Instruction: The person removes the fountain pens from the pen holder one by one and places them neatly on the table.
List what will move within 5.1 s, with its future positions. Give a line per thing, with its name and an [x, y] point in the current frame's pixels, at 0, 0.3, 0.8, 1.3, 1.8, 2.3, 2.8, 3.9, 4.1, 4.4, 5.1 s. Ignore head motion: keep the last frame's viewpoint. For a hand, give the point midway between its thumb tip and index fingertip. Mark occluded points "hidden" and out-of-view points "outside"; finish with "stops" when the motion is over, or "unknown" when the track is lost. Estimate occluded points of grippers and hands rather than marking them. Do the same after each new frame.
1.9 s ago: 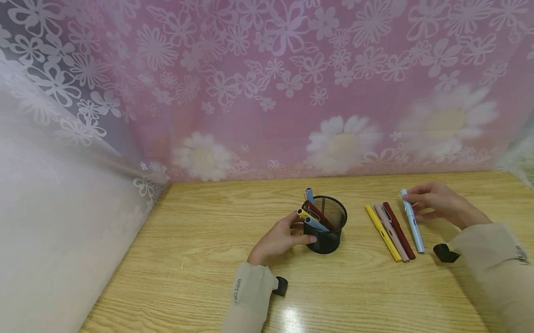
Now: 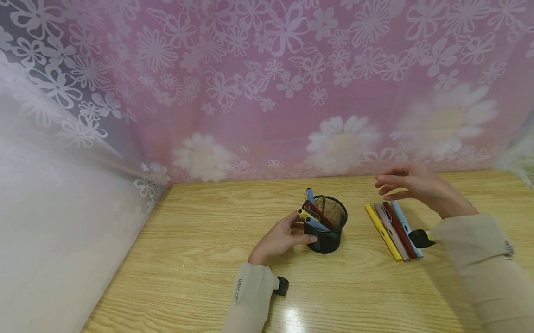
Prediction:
dark red fountain pen: [321, 216] [321, 216] [321, 216] [321, 216] [321, 216] [325, 221] [325, 220] [342, 184] [348, 181] [358, 177] [379, 184]
right hand: [380, 178] [370, 176] [350, 179] [332, 184] [321, 196] [318, 210] [318, 212] [347, 165] [354, 162] [365, 159] [383, 164]

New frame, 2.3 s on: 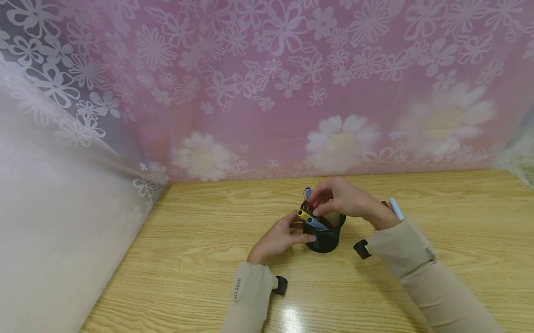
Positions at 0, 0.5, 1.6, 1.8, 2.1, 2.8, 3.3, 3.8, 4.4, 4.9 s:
dark red fountain pen: [324, 220] [324, 219] [340, 183] [347, 180] [357, 176] [378, 184] [397, 191] [409, 200] [417, 215] [415, 221]
right hand: [317, 209] [317, 211] [346, 165] [353, 162] [364, 159] [381, 164] [397, 171] [406, 181] [415, 195] [411, 202]

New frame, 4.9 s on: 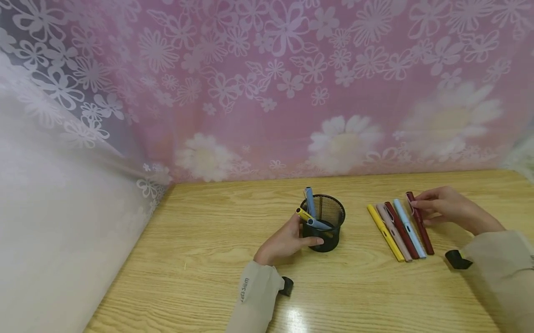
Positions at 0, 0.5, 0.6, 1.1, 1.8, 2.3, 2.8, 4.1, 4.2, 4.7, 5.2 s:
dark red fountain pen: [420, 223] [414, 224] [409, 220] stops
blue fountain pen: [320, 226] [320, 226] [320, 226] [320, 226] [320, 226] [320, 226] [320, 226] [317, 224] [318, 224] [318, 224] [329, 202]
right hand: [416, 203] [414, 206] [414, 204] [407, 190] [384, 182] [366, 184] [351, 190] [321, 220] [321, 222] [320, 223] [331, 191]

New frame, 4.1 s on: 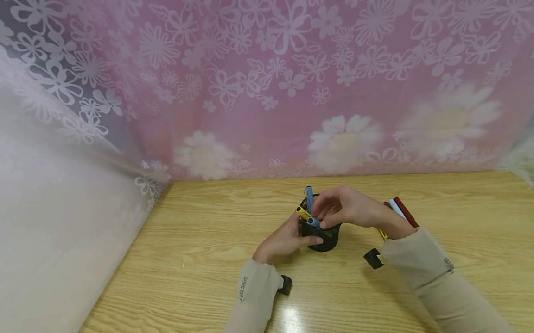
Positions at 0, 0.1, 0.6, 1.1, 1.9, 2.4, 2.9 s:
blue fountain pen: [318, 224] [318, 224] [319, 224] [330, 202] [345, 187] [359, 184] [374, 187]
right hand: [322, 219] [321, 222] [321, 223] [332, 190] [353, 166] [366, 162] [378, 166]

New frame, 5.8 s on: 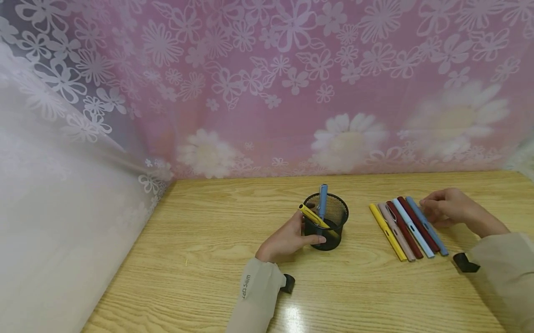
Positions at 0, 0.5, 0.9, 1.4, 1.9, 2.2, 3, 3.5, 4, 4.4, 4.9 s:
blue fountain pen: [323, 203] [323, 203] [323, 203] [323, 203] [323, 203] [323, 203] [323, 204] [323, 202] [331, 195] [338, 187] [352, 181]

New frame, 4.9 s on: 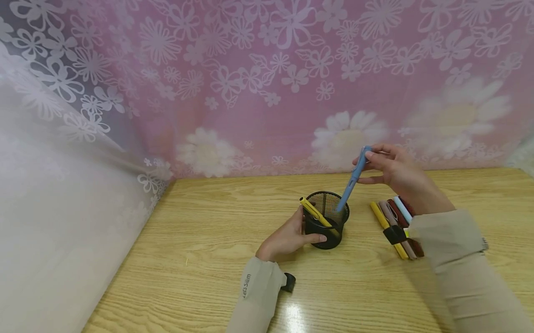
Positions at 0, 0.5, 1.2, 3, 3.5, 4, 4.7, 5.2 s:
blue fountain pen: [353, 179] [371, 176] [398, 182] [441, 215] [435, 222] [435, 222] [435, 222] hidden
right hand: [366, 156] [384, 152] [408, 157] [432, 188] unknown

